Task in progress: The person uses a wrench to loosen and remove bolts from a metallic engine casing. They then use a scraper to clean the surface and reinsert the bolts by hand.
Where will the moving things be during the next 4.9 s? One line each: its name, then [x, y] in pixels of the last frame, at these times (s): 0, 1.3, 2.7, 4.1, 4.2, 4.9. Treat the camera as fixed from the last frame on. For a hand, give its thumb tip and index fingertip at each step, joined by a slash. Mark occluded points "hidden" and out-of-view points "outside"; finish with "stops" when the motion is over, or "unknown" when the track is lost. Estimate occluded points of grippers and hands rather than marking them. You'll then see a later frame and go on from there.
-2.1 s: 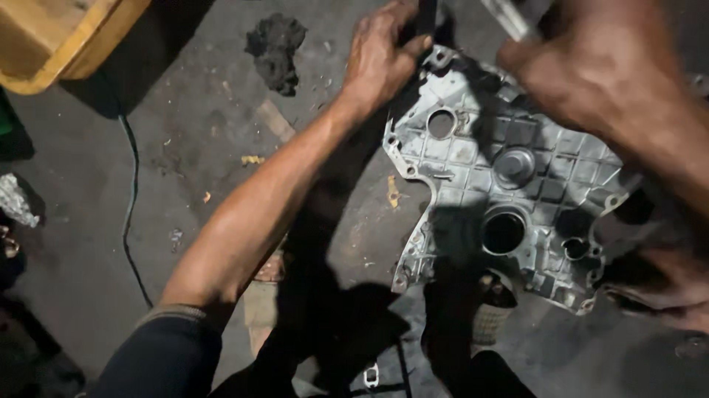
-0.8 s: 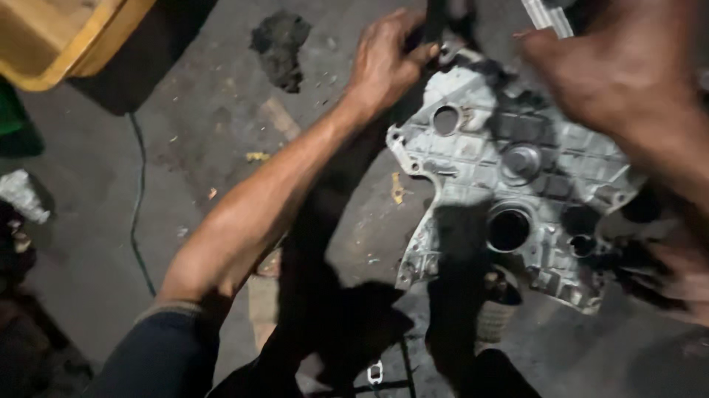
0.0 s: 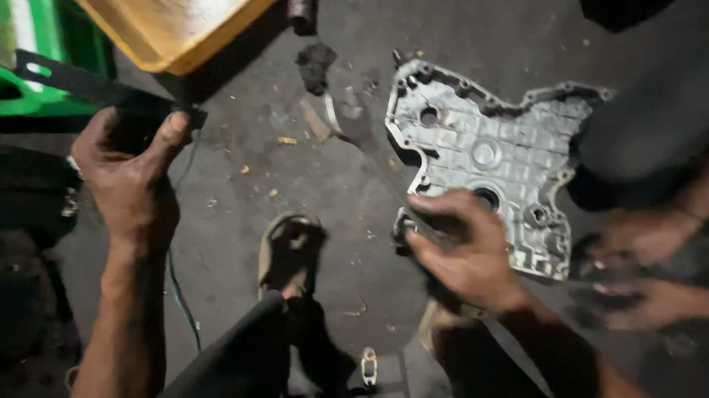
large silver open-end wrench: [388, 177] [277, 155] stops
flat dark scraper blade: [111, 91] [388, 251] [396, 262] [370, 261] stops
left hand: [185, 118]/[177, 131] [313, 244]/[329, 248] [318, 241]/[331, 245] [368, 268]/[378, 262] [363, 272]/[383, 259] [370, 268]/[384, 257]
right hand: [417, 240]/[423, 207] [387, 232]/[386, 221] [383, 249]/[383, 243] [372, 258]/[378, 263] stops

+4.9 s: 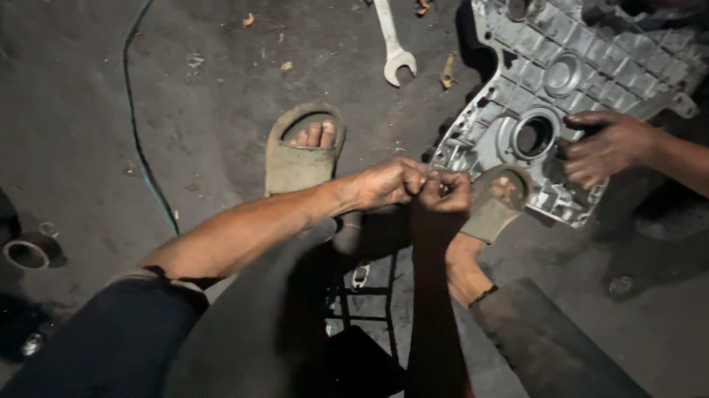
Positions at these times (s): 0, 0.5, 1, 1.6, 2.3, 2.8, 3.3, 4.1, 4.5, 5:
flat dark scraper blade: [430, 179] [429, 183] [441, 190] [437, 173] [435, 183] [438, 180] [429, 183] [436, 182] [436, 181] [435, 175]

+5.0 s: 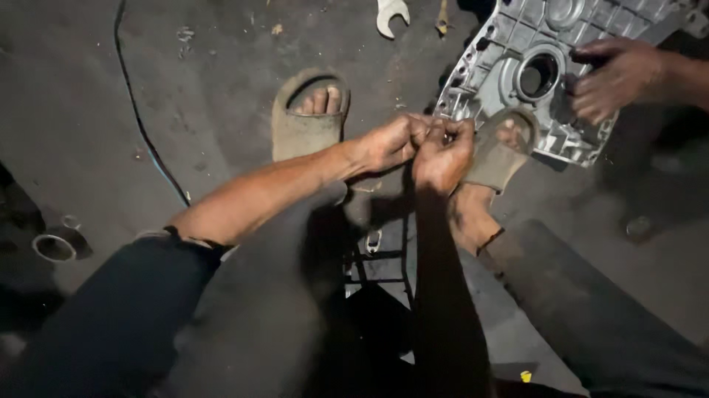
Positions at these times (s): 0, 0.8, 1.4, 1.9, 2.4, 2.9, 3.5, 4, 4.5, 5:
flat dark scraper blade: [439, 130] [441, 130] [446, 126] [443, 137] [441, 138] [440, 133] [441, 131] [438, 148] [440, 141] [442, 131]
left hand: [425, 147]/[441, 143] [424, 142]/[437, 145] [427, 145]/[434, 145] [425, 139]/[439, 134] [422, 145]/[447, 136] [424, 140]/[442, 136] [426, 147]/[441, 140] [432, 130]/[441, 129] [418, 148]/[446, 137] [420, 158]/[432, 155]
right hand: [440, 135]/[446, 138] [441, 127]/[448, 134] [440, 133]/[449, 137] [442, 122]/[449, 128] [442, 126]/[450, 130] [441, 128]/[448, 133] [439, 129]/[449, 134] [444, 122]/[455, 123] [440, 128]/[449, 131] [440, 138]/[449, 138]

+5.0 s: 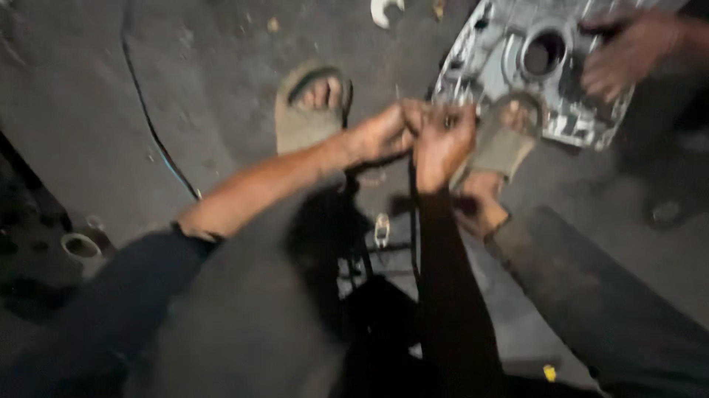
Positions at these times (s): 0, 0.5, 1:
flat dark scraper blade: [439, 116] [439, 118] [436, 102]
left hand: [419, 145]/[430, 141] [421, 165]/[438, 162] [420, 140]/[436, 142]
right hand: [437, 123]/[446, 122] [427, 138]/[443, 138] [426, 112]/[443, 111]

